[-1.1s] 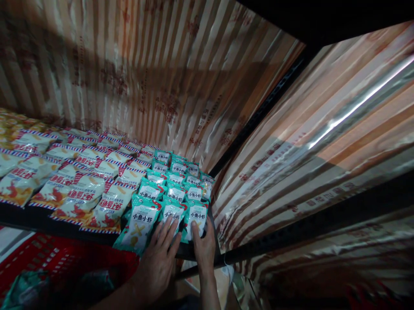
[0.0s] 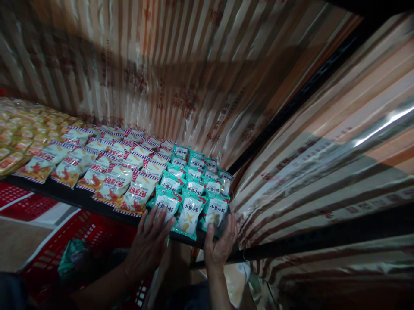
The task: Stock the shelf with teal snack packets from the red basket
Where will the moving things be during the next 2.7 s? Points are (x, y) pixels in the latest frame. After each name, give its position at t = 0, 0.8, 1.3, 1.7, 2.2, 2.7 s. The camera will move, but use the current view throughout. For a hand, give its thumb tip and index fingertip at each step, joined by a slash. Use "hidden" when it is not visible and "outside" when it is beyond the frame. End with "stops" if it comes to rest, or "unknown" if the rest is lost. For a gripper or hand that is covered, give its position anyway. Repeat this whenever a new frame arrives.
left hand: (161, 236)/(175, 220) (165, 224)/(176, 209) (167, 222)/(175, 208) (167, 220)/(174, 206) (166, 220)/(173, 207) (164, 223)/(172, 209)
right hand: (212, 224)/(230, 214) (185, 221)/(192, 209) (183, 217)/(199, 204) (183, 213)/(199, 201) (182, 215)/(198, 203) (180, 219)/(191, 205)

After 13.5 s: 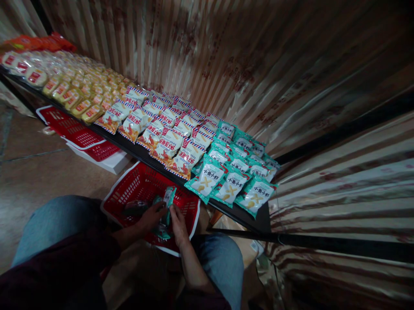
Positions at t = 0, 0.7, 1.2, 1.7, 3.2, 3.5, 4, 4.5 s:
teal snack packet: (168, 203) (170, 206) (167, 212) (164, 215) (172, 215) (180, 219) (189, 216) (205, 219)
left hand: (168, 210)/(166, 205) (167, 209)/(163, 204) (168, 215)/(160, 216) (162, 211)/(156, 210) (164, 211)/(160, 202) (174, 213)/(170, 203) (182, 214)/(177, 199) (199, 214)/(197, 200)
right hand: (171, 206)/(170, 202) (175, 206)/(171, 204) (173, 208)/(165, 210) (169, 210)/(161, 211) (180, 217)/(173, 214) (192, 220)/(185, 229) (201, 222)/(193, 220) (220, 224)/(208, 225)

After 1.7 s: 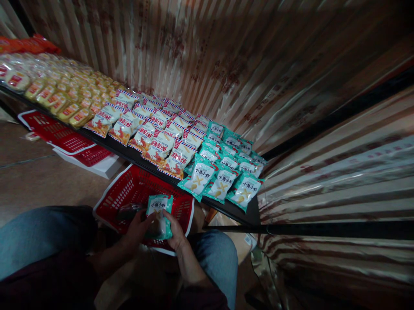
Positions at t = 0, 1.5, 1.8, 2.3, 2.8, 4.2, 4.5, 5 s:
teal snack packet: (159, 215) (166, 214) (174, 217) (183, 214) (198, 216) (265, 212) (270, 210) (272, 204)
left hand: (157, 212)/(151, 211) (158, 210)/(154, 202) (168, 212)/(164, 203) (176, 212)/(171, 198) (192, 211)/(190, 198) (260, 209)/(261, 206) (263, 208)/(259, 203) (256, 205)/(259, 202)
right hand: (164, 210)/(156, 212) (174, 215)/(167, 213) (186, 218)/(180, 227) (195, 219)/(187, 218) (212, 219)/(201, 222) (246, 224)/(270, 219) (252, 218)/(276, 215) (256, 206)/(280, 207)

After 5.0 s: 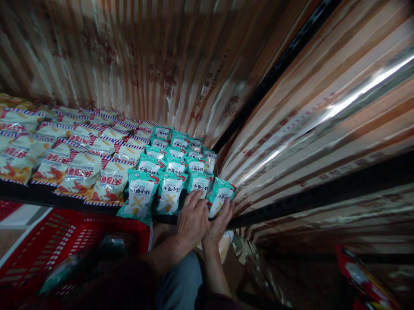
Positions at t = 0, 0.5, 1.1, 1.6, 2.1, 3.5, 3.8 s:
teal snack packet: (220, 198) (220, 194) (212, 192) (216, 189) (213, 180) (212, 168) (211, 166)
teal snack packet: (199, 189) (199, 188) (193, 186) (194, 186) (193, 185) (192, 182) (192, 182)
left hand: (204, 207)/(208, 200) (198, 217)/(202, 200) (200, 212)/(202, 197) (196, 211)/(200, 196) (208, 205)/(212, 190) (207, 205)/(209, 189) (206, 204)/(210, 186)
right hand: (207, 206)/(228, 199) (207, 201)/(226, 194) (203, 202)/(217, 191) (206, 196)/(223, 188) (211, 192)/(220, 181) (208, 176)/(213, 167) (207, 175)/(211, 166)

